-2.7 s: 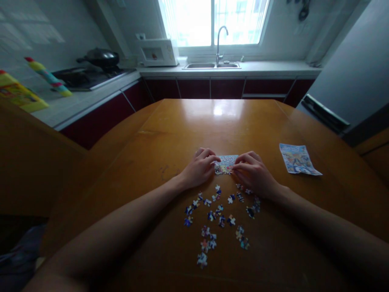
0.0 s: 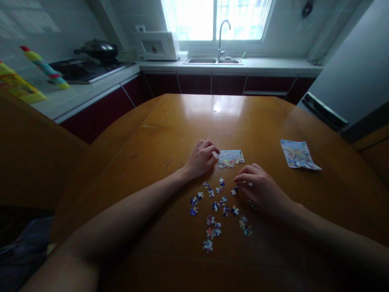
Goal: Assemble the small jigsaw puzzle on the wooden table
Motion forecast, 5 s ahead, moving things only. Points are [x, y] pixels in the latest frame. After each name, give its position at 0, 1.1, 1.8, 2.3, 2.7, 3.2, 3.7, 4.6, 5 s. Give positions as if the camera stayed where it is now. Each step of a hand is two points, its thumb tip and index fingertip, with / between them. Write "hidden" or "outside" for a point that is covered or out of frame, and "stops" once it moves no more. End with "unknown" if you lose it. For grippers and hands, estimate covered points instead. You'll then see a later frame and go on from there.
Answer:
pale yellowish puzzle piece: [243, 221] [244, 205] [236, 163] stops
left hand: [214, 156]/[219, 156] [215, 155]/[220, 156] [224, 169]/[234, 162] [226, 171]/[237, 165] [227, 172]/[237, 165] [226, 171]/[236, 165] [222, 159]/[228, 154] [227, 167]/[238, 166] [228, 166]/[239, 165]
right hand: [239, 184]/[234, 186] [250, 206]/[249, 207] [242, 164]/[241, 165] [240, 165]/[240, 167] [244, 163]/[239, 164] [242, 165]/[237, 169] [244, 164]/[238, 168] stops

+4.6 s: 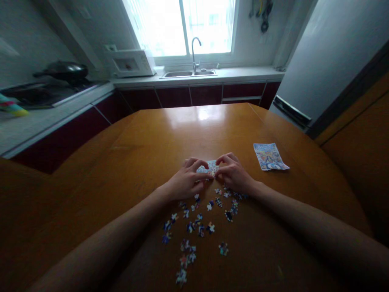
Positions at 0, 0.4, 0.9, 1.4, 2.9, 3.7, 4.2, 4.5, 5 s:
blue and white puzzle piece: [235, 208] [235, 208] [235, 208] [235, 217] [218, 175] stops
right hand: [221, 174]/[215, 179] [221, 174]/[215, 178] [233, 208]/[229, 209] [238, 219]/[239, 217] [221, 175]/[220, 176] [223, 175]/[220, 178] [222, 175]/[219, 178] [224, 171]/[220, 174] [225, 171]/[218, 173]

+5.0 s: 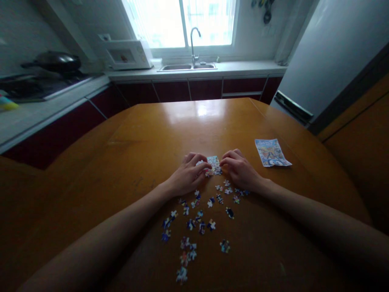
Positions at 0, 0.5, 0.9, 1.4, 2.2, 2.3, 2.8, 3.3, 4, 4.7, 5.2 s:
partly assembled jigsaw puzzle: [209, 165] [207, 167] [206, 167] [206, 166] [207, 164] [207, 165] [200, 166] stops
white patterned puzzle piece: [194, 203] [194, 203] [194, 203] [194, 203] [194, 203] [194, 203] [194, 203] [195, 201] [198, 175] stops
left hand: [205, 172]/[212, 170] [196, 165]/[201, 162] [195, 175]/[199, 166] [197, 178]/[201, 169] [196, 171]/[200, 162] [195, 168]/[199, 161] [194, 166]/[199, 161] [194, 166]/[198, 162] [196, 170]/[201, 161] [192, 174]/[197, 179] [193, 175]/[198, 180]
right hand: [226, 167]/[219, 169] [223, 168]/[218, 168] [221, 171]/[216, 170] [221, 171]/[216, 170] [224, 163]/[220, 164] [224, 165]/[220, 165] [197, 206]/[196, 208] [196, 202]/[196, 204] [199, 178]/[198, 180] [203, 176]/[199, 180] [202, 177]/[199, 181]

